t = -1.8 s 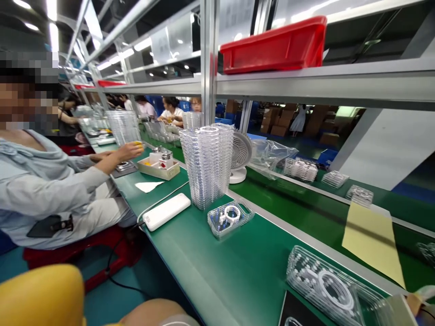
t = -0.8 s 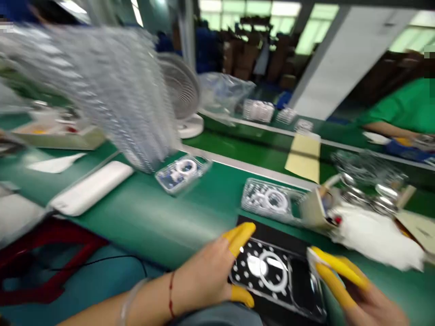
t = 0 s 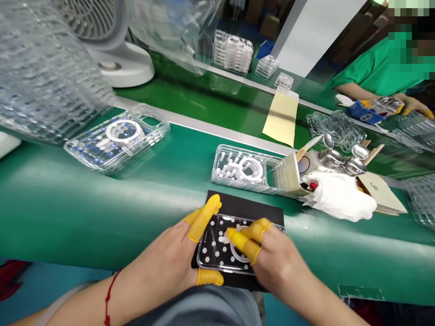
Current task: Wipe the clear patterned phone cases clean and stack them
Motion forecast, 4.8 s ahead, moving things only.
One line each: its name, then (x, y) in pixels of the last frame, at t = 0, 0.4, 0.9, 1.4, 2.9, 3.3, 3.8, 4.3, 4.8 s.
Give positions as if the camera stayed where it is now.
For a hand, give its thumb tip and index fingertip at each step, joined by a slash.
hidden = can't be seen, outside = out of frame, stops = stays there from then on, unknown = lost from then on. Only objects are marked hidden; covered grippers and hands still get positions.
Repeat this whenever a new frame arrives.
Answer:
clear flower-patterned phone case: (237, 244) (238, 245) (240, 245) (242, 245) (247, 236) (243, 241) (243, 247) stops
small white wiping cloth: (225, 238) (223, 237) (229, 241) (245, 263) (204, 260) (209, 258) (259, 242) (235, 268) (257, 230)
left hand: (217, 272)/(222, 208) (219, 273)/(221, 207) (218, 268)/(221, 206) (220, 269)/(221, 207) (221, 280)/(226, 212) (219, 283)/(229, 212) (218, 279)/(229, 213) (220, 272)/(225, 212) (220, 270)/(224, 215)
right hand: (256, 249)/(232, 242) (255, 252)/(234, 244) (250, 257)/(233, 255) (271, 257)/(251, 260) (231, 268)/(218, 264) (226, 261)/(218, 262) (277, 258)/(255, 250) (263, 266)/(245, 263) (276, 234)/(258, 231)

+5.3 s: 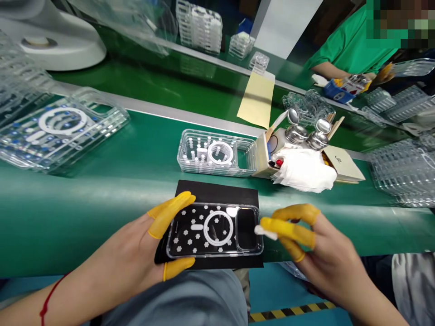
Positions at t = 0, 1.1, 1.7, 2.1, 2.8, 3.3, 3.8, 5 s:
clear flower-patterned phone case: (215, 230) (209, 227) (213, 223) (216, 225) (202, 225) (200, 224) (193, 225) (190, 228)
small white wiping cloth: (265, 232) (180, 202) (223, 202) (238, 275) (220, 242) (259, 242) (252, 226) (260, 221)
left hand: (190, 251)/(191, 198) (189, 256)/(180, 188) (191, 249)/(190, 196) (195, 251)/(197, 197) (184, 245)/(181, 194) (183, 246)/(180, 195) (175, 249)/(168, 198) (169, 254)/(156, 198)
right hand: (281, 230)/(265, 227) (190, 231)/(173, 221) (243, 209)/(224, 205) (266, 276)/(241, 267) (242, 248)/(232, 239) (270, 255)/(263, 245) (257, 238)/(250, 228) (263, 224)/(262, 218)

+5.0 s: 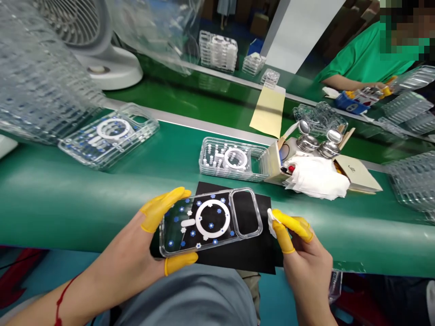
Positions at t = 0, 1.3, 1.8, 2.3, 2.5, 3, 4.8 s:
clear flower-patterned phone case: (211, 220) (98, 118) (110, 130) (104, 129) stops
small white wiping cloth: (273, 222) (262, 209) (261, 209) (259, 209) (231, 220) (228, 225) (228, 228)
left hand: (190, 244)/(183, 192) (106, 159)/(55, 112) (110, 149)/(83, 118) (151, 173)/(139, 141) (224, 240)/(222, 224) (231, 224)/(226, 222) (218, 213)/(212, 205)
right hand: (275, 225)/(274, 219) (266, 213)/(269, 208) unknown

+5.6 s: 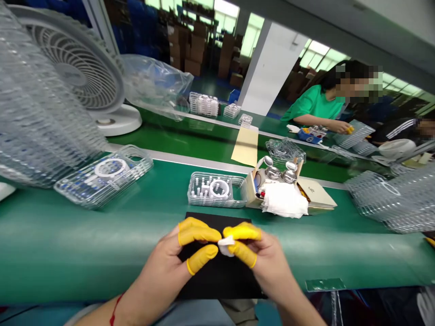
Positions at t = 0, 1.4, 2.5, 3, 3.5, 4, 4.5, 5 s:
clear flower-patterned phone case: (217, 187) (219, 256) (220, 255) (221, 255) (219, 253) (221, 253) (223, 252) (215, 247)
small white wiping cloth: (226, 245) (217, 253) (223, 271) (237, 267) (215, 248) (227, 238) (263, 227) (212, 230)
left hand: (214, 242)/(217, 234) (202, 291)/(202, 224) (204, 289)/(206, 225) (204, 292)/(205, 226) (205, 284)/(205, 227) (204, 284)/(204, 229) (204, 275)/(206, 225) (197, 280)/(206, 221)
right hand: (237, 238)/(233, 230) (223, 255)/(206, 254) (238, 276)/(218, 279) (245, 263)/(229, 263) (235, 253)/(223, 253) (249, 241)/(232, 238) (275, 236)/(268, 231) (225, 242)/(211, 235)

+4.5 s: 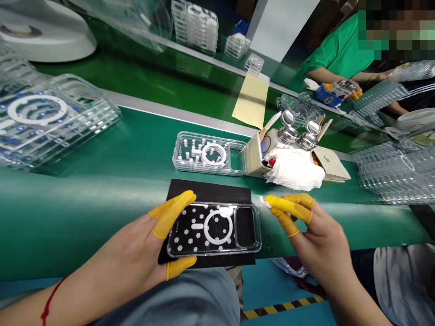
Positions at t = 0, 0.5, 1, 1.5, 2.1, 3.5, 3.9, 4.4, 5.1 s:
clear flower-patterned phone case: (214, 228) (201, 223) (194, 221) (198, 223) (203, 225) (208, 223) (180, 234) outside hidden
small white wiping cloth: (264, 201) (201, 204) (183, 199) (168, 246) (203, 246) (243, 263) (250, 206) (282, 176) (336, 125)
left hand: (192, 250)/(194, 198) (184, 250)/(193, 194) (181, 254)/(177, 188) (181, 253)/(179, 188) (184, 249)/(184, 194) (189, 250)/(194, 194) (163, 262)/(163, 201) (24, 132)/outside (70, 128)/(21, 62)
right hand: (278, 212)/(271, 206) (218, 218)/(200, 210) (190, 231)/(171, 222) (196, 231)/(176, 229) (225, 235)/(204, 229) (263, 269)/(246, 262) (253, 213)/(251, 206) unknown

